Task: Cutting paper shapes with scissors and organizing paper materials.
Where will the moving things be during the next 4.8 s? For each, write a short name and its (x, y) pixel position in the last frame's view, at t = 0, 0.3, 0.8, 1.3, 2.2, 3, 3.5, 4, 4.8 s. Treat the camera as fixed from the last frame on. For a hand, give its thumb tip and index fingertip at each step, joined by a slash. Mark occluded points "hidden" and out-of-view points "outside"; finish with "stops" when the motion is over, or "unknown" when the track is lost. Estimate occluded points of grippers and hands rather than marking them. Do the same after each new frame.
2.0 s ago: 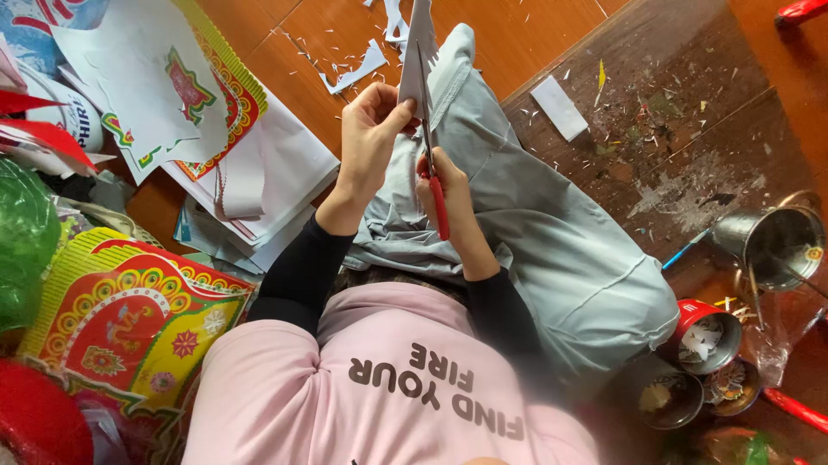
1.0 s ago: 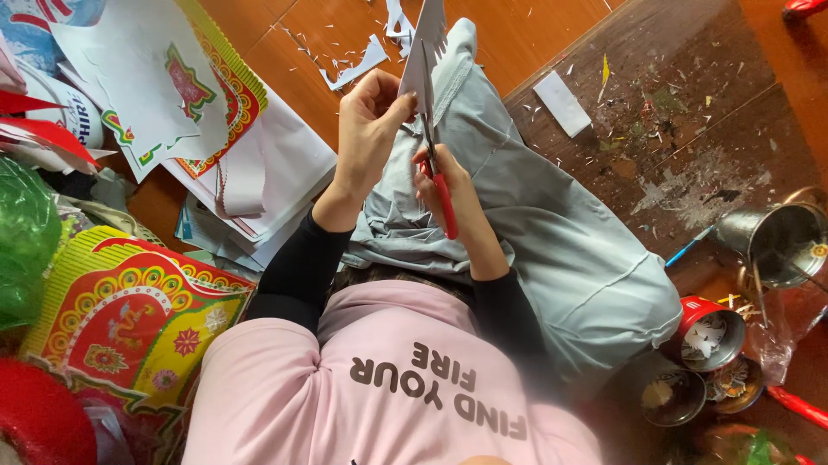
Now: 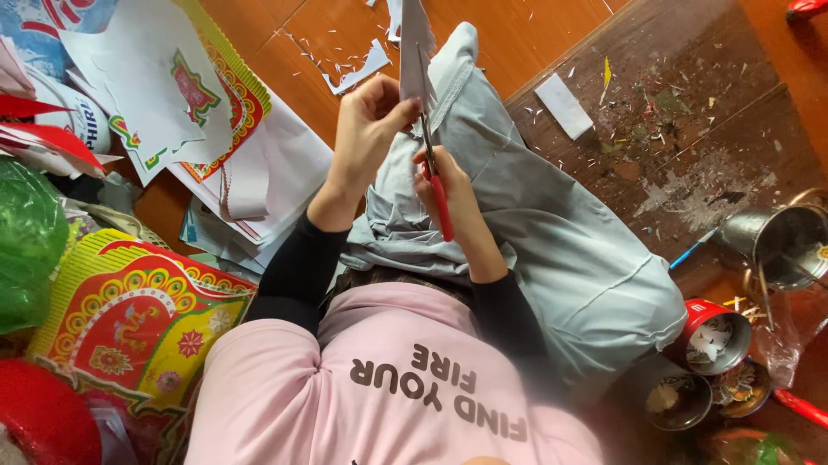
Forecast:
white fringed paper cutout: (415, 54) (418, 55) (417, 54) (427, 65) (419, 65) (432, 62) (420, 66) (414, 72) (333, 15)
left hand: (415, 99)/(413, 101) (420, 105)/(419, 108) (415, 97)/(414, 99) (417, 110)/(416, 112) (409, 105)/(409, 107) (414, 103)/(413, 116) (411, 103)/(408, 108) (403, 102)/(406, 103) (341, 43)/(346, 43)

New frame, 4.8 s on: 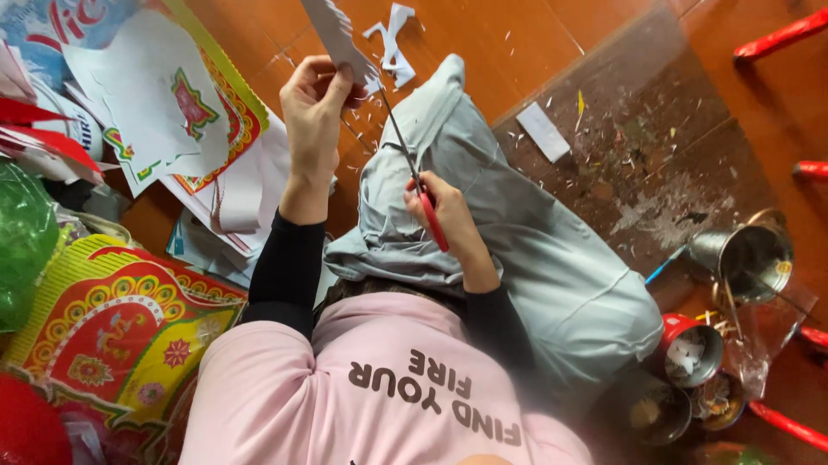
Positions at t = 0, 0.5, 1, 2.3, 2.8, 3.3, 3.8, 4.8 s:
red-handled scissors: (418, 181) (427, 177) (435, 178) (438, 179) (436, 180) (427, 178) (429, 175) (431, 182)
white fringed paper cutout: (339, 41) (389, 51) (422, 74) (438, 88) (435, 89) (419, 82) (424, 91) (430, 98)
left hand: (345, 67)/(349, 67) (390, 83)/(391, 81) (422, 111)/(423, 106) (427, 122)/(425, 126) (421, 125)/(420, 124) (417, 119)/(418, 123) (420, 125)/(421, 130) (419, 132)/(416, 134)
right hand: (411, 197)/(409, 191) (415, 190)/(410, 185) (418, 182)/(422, 173) (422, 192)/(422, 181) (422, 189)/(422, 186) (409, 187)/(412, 174) (414, 184)/(415, 182) (416, 193)/(415, 184)

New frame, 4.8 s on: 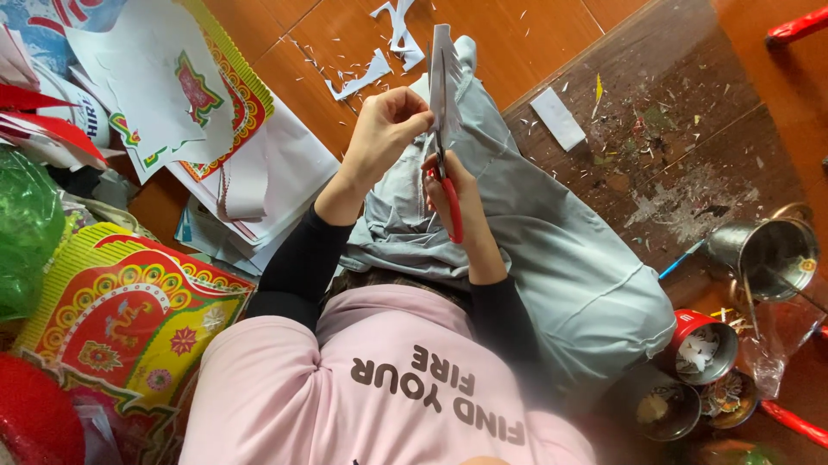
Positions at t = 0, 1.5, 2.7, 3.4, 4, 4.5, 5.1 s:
red-handled scissors: (442, 168) (564, 139) (558, 141) (561, 142) (505, 140) (443, 147) (448, 151)
white fringed paper cutout: (442, 80) (512, 128) (509, 146) (512, 147) (420, 75) (430, 85) (437, 89)
left hand: (431, 116)/(427, 118) (403, 118)/(410, 73) (405, 80)/(412, 50) (450, 135)/(443, 132) (426, 90)/(426, 78) (421, 87)/(420, 81) (428, 99)/(433, 94)
right hand: (426, 180)/(425, 170) (527, 133)/(554, 123) (525, 146)/(547, 132) (527, 146)/(551, 132) (478, 155)/(489, 141) (424, 159)/(436, 143) (434, 166)/(436, 150)

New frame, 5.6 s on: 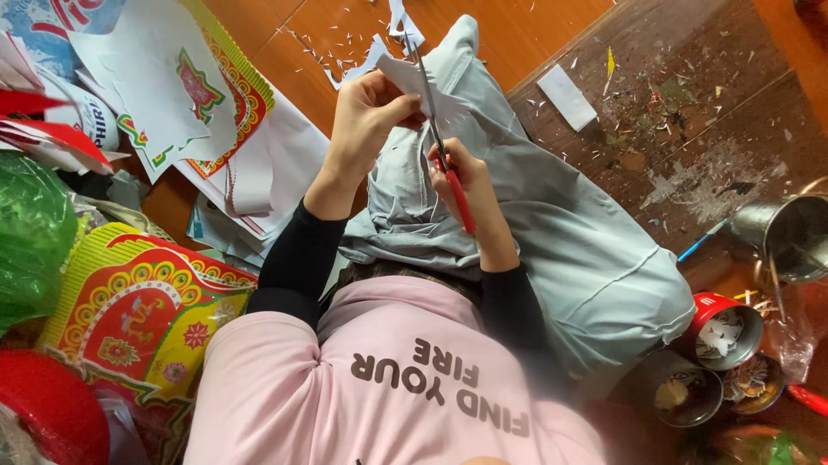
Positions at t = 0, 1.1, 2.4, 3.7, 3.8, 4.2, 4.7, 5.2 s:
red-handled scissors: (441, 152) (406, 139) (415, 144) (528, 134) (561, 139) (665, 221) (719, 324) outside
white fringed paper cutout: (422, 90) (409, 91) (410, 104) (497, 133) (537, 132) (638, 217) (718, 314) (791, 458)
folded white paper strip: (567, 98) (567, 98) (567, 98) (567, 98) (567, 98) (567, 98) (567, 98) (547, 132)
left hand: (416, 95)/(420, 89) (371, 80)/(372, 84) (377, 77)/(375, 83) (489, 120)/(495, 111) (505, 112)/(514, 104) (610, 82)/(619, 72) (564, 118)/(579, 108) (537, 129)/(554, 117)
right hand: (432, 169)/(434, 159) (396, 148)/(398, 137) (405, 159)/(407, 149) (491, 149)/(510, 137) (521, 154)/(543, 143) (635, 218)/(648, 216) (692, 306)/(713, 312) (773, 453)/outside

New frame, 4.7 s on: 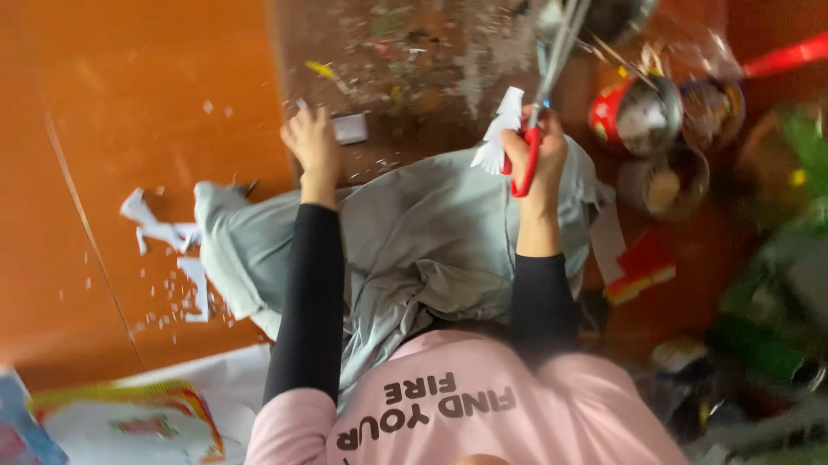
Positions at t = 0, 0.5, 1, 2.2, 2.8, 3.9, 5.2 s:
red-handled scissors: (534, 119) (713, 126) (501, 120) (357, 141) (368, 149) (351, 175) (356, 154)
white fringed paper cutout: (499, 133) (692, 123) (654, 102) hidden hidden hidden hidden
folded white paper strip: (347, 129) (333, 138) (381, 181) (312, 169) (286, 181) (306, 192) (323, 155)
left hand: (323, 124)/(321, 107) (323, 148)/(320, 129) (402, 186)/(403, 169) (292, 194)/(303, 191) (255, 191)/(261, 185) (290, 196)/(213, 170) (292, 190)/(293, 184)
right hand: (508, 131)/(522, 117) (697, 122)/(730, 106) (492, 138)/(499, 114) (338, 174)/(345, 148) (349, 179)/(355, 155) (339, 217)/(339, 185) (336, 196)/(341, 156)

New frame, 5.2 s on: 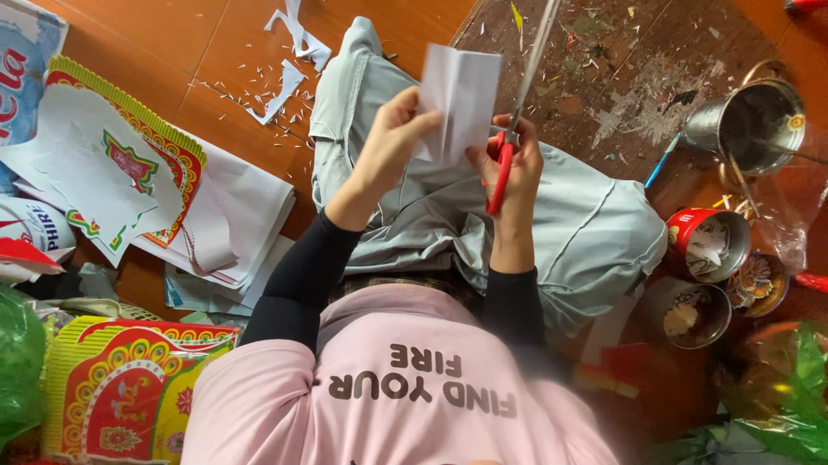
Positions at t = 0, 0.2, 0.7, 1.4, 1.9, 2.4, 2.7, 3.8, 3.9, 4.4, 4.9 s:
red-handled scissors: (511, 132) (513, 134) (493, 133) (471, 142) (434, 160) (424, 158) (423, 159) (439, 143) (443, 142) (450, 147) (446, 152)
folded white paper strip: (476, 108) (476, 108) (455, 112) (411, 125) (348, 50) (382, 66) (384, 69) (401, 100) (407, 110) (415, 108) (405, 90)
creased white paper piece: (440, 101) (373, 63) (232, 74) (215, 47) stops
left hand: (441, 115)/(444, 110) (356, 84)/(359, 84) (252, 88)/(214, 69) (409, 153)/(407, 160) (366, 79)/(373, 79) (396, 97)/(400, 97) (397, 100)/(401, 98) (421, 114)/(426, 112) (425, 120)/(432, 118) (431, 121)/(438, 120) (425, 113)/(429, 112)
right hand: (464, 149)/(497, 122) (471, 148)/(499, 124) (452, 151)/(479, 127) (432, 167)/(452, 135) (420, 175)/(422, 154) (403, 177)/(410, 149) (403, 179)/(409, 153) (419, 170)/(415, 154) (425, 170)/(423, 142) (432, 168)/(428, 145) (425, 173)/(425, 143)

